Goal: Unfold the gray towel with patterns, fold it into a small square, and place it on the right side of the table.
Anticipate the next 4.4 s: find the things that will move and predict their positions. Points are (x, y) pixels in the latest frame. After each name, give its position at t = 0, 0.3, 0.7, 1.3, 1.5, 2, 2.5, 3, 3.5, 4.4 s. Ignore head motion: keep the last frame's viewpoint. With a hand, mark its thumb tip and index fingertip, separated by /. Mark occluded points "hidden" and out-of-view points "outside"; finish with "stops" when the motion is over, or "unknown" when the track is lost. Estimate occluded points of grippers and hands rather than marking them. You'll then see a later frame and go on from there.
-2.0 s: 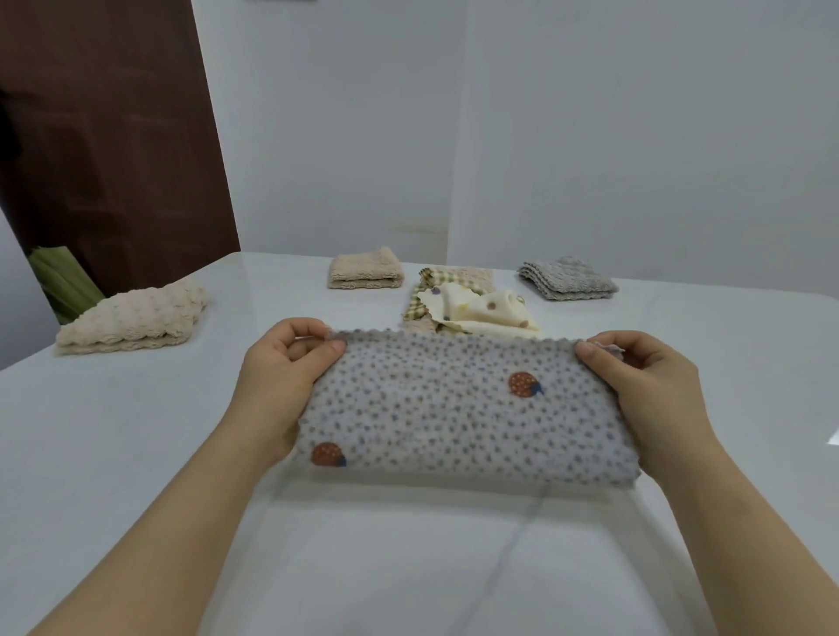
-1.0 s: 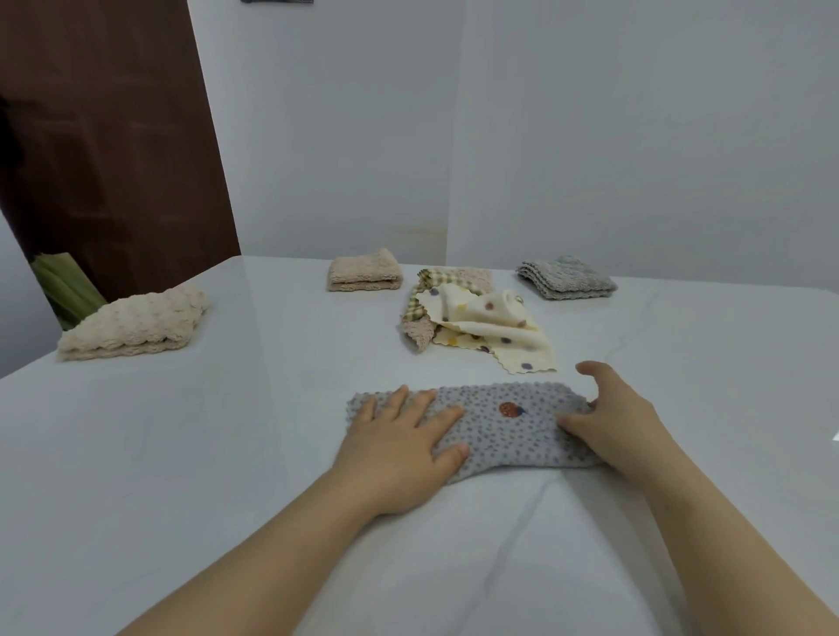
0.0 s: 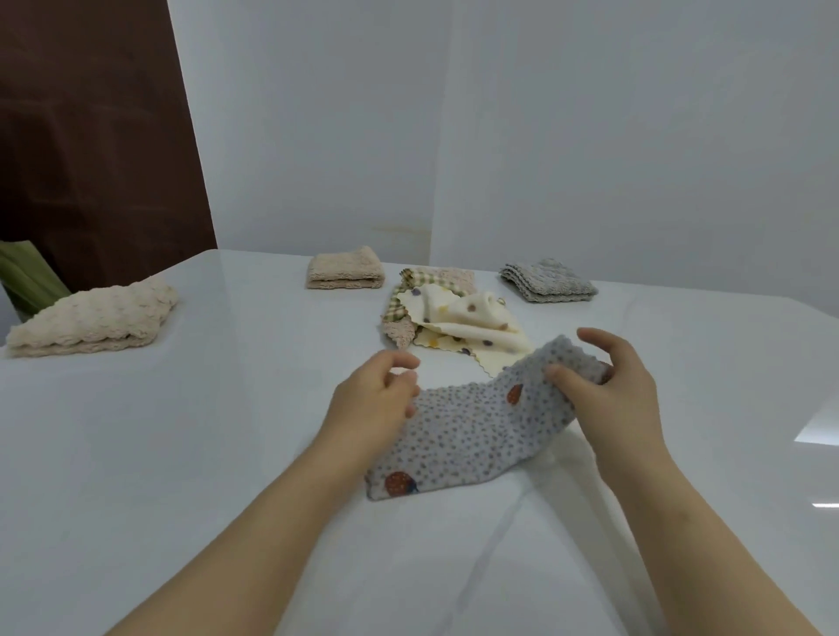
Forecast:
gray patterned towel: (478, 430) (456, 428) (430, 426) (425, 433) (427, 432) (433, 430) (421, 412) (412, 401) (481, 372) (707, 305)
left hand: (408, 362)/(421, 356) (398, 342)/(400, 357) (410, 383)/(417, 377) (404, 375)/(392, 326) (417, 421)/(410, 375) (416, 417)/(401, 374) (396, 395)/(375, 413) (384, 380)/(386, 357) (455, 359)/(461, 346) (691, 297)/(695, 287)
right hand: (549, 362)/(567, 329) (473, 365)/(492, 357) (461, 378)/(465, 379) (442, 404)/(433, 361) (437, 419)/(425, 380) (451, 410)/(464, 383) (452, 400)/(473, 405) (459, 390)/(429, 378) (520, 389)/(513, 370) (735, 302)/(728, 292)

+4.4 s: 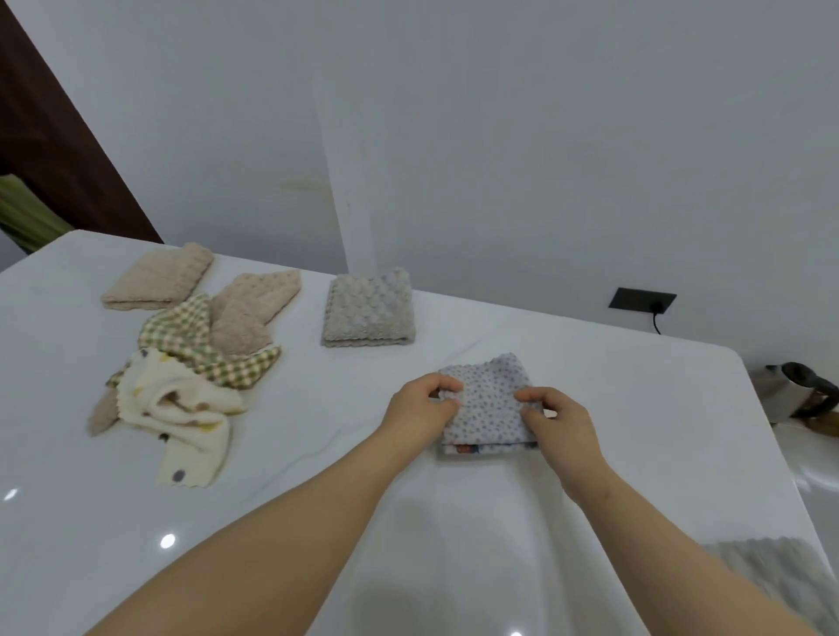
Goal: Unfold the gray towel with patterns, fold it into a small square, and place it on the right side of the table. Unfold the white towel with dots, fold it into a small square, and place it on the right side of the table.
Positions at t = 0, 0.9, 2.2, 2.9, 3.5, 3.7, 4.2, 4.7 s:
gray patterned towel: (488, 405) (559, 340) stops
white polka-dot towel: (177, 410) (177, 410) (160, 427) (78, 495) (71, 490) (73, 485) (24, 494) (9, 486)
left hand: (455, 399)/(464, 387) (531, 343)/(528, 323) (111, 434)/(143, 413) (20, 518)/(48, 501) (18, 495)/(21, 443) (9, 487)/(21, 471) outside outside
right hand: (526, 408)/(513, 396) (580, 346)/(584, 331) (148, 444)/(162, 422) (37, 539)/(46, 532) (18, 532)/(51, 501) (42, 520)/(61, 500) (35, 511)/(19, 527) (42, 520)/(37, 507)

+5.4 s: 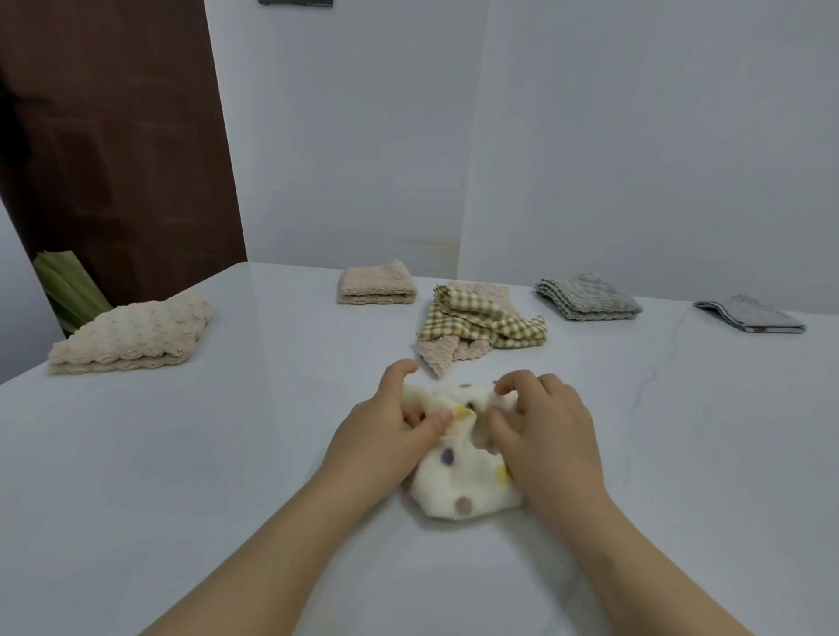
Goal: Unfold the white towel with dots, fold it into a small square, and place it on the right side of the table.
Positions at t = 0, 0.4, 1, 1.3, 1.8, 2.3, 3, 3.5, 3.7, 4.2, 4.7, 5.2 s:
white polka-dot towel: (461, 449) (449, 436) (447, 444) (449, 439) (446, 454) (464, 470) (462, 478) (469, 495) (469, 488) (457, 483) (467, 452) (468, 457)
left hand: (451, 406)/(428, 360) (435, 376)/(431, 368) (428, 362)/(453, 366) (417, 372)/(426, 372) (435, 412)/(438, 368) (378, 415)/(389, 393) (414, 403)/(418, 379) (444, 440)/(446, 409) (445, 432)/(453, 395) (431, 590)/(445, 544) (417, 455)/(438, 461) (400, 444)/(424, 422)
right hand: (492, 402)/(493, 384) (456, 420)/(448, 415) (442, 433)/(430, 424) (482, 414)/(468, 416) (455, 410)/(457, 391) (531, 405)/(523, 403) (502, 415)/(488, 389) (490, 426)/(494, 400) (483, 424)/(481, 391) outside/(457, 557) (475, 472)/(526, 495) (525, 478)/(509, 484)

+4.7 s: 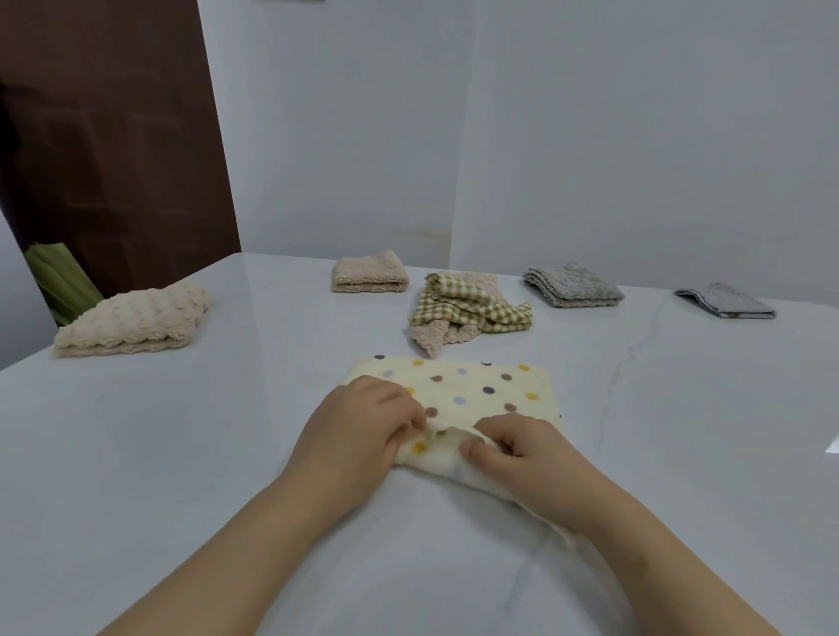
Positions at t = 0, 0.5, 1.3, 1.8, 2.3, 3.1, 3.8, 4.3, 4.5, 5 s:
white polka-dot towel: (452, 420) (454, 425) (448, 415) (456, 445) (455, 436) (458, 434) (455, 426) (455, 415) (446, 410) (443, 386)
left hand: (407, 423)/(426, 428) (392, 412)/(414, 395) (345, 373)/(351, 385) (353, 378)/(358, 394) (359, 386)/(362, 387) (378, 387)/(376, 394) (366, 383)/(363, 382) (358, 382)/(350, 374) (356, 350)/(355, 349) (344, 317)/(339, 326)
right hand: (460, 438)/(506, 456) (505, 444)/(491, 448) (540, 400)/(538, 416) (538, 413)/(539, 429) (539, 400)/(537, 402) (530, 399)/(536, 391) (528, 380)/(528, 386) (539, 360)/(562, 372) (533, 366)/(545, 373) (567, 348)/(575, 356)

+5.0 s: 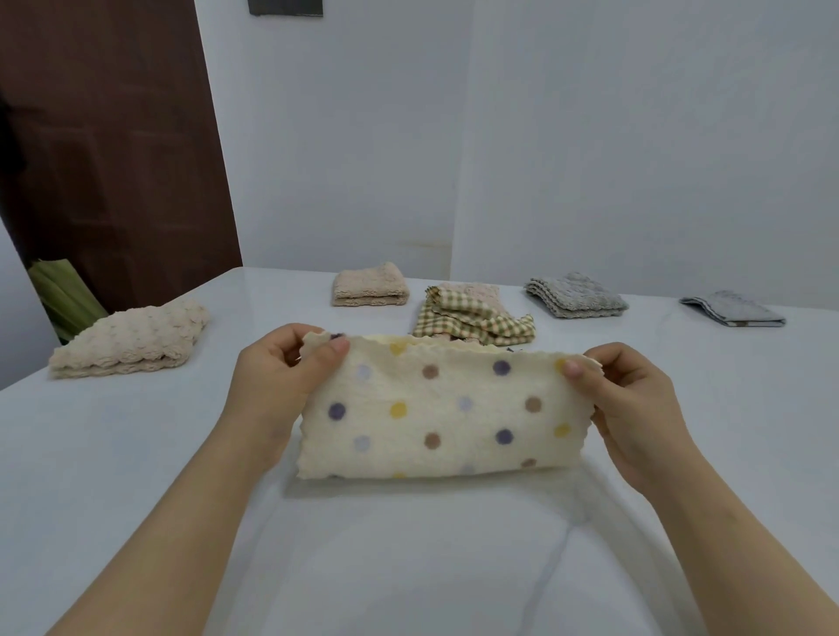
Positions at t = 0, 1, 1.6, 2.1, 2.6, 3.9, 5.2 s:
white polka-dot towel: (443, 408) (454, 428) (456, 437) (463, 436) (475, 430) (414, 435) (405, 428)
left hand: (340, 336)/(335, 346) (375, 413)/(375, 377) (370, 419)/(374, 370) (484, 455)/(480, 402) (496, 452)/(494, 410) (399, 371)/(411, 373) (357, 392)/(371, 364)
right hand: (571, 369)/(580, 374) (539, 409)/(548, 367) (545, 415)/(558, 377) (558, 407)/(565, 362) (576, 408)/(575, 375) (406, 434)/(415, 418) (449, 413)/(447, 416)

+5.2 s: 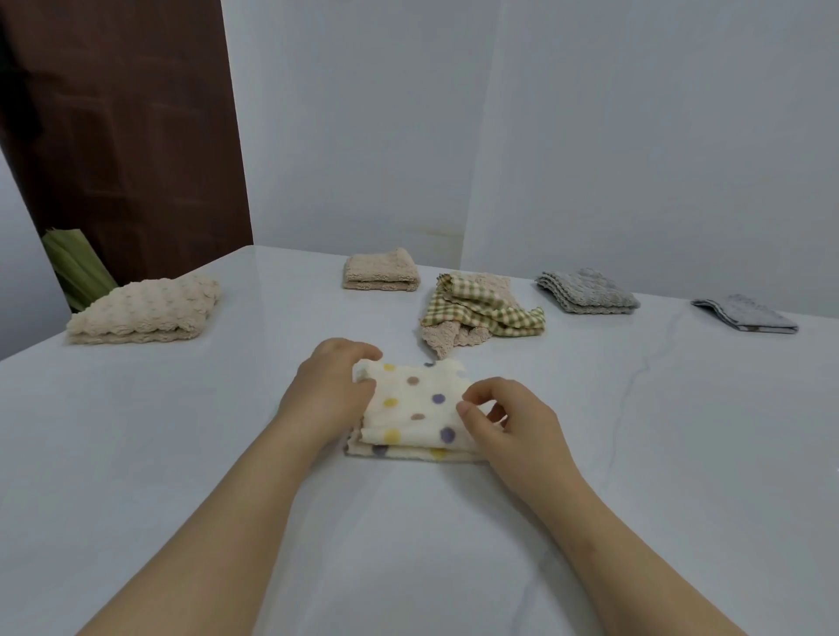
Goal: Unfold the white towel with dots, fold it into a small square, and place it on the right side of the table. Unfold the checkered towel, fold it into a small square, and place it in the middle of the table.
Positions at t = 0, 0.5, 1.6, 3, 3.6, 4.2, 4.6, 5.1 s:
white polka-dot towel: (416, 410) (419, 406) outside outside hidden hidden hidden hidden
green checkered towel: (477, 306) (477, 306) (477, 306) (477, 306) (477, 306) (477, 306) (457, 344) (449, 344)
crumpled pinkish-beige towel: (492, 285) (492, 285) (492, 285) (492, 285) (492, 285) (482, 288) (469, 312) (466, 312)
left hand: (368, 373)/(383, 347) (399, 405)/(368, 360) (780, 574)/(781, 521) outside/(824, 490) (461, 363)/(462, 351) (443, 342)/(450, 345) (411, 382)/(424, 386) (428, 382)/(450, 368)
right hand: (460, 398)/(457, 401) (457, 404)/(471, 380) outside outside (527, 373)/(518, 363) (498, 352)/(491, 353) (502, 397)/(491, 387) (472, 372)/(470, 326)

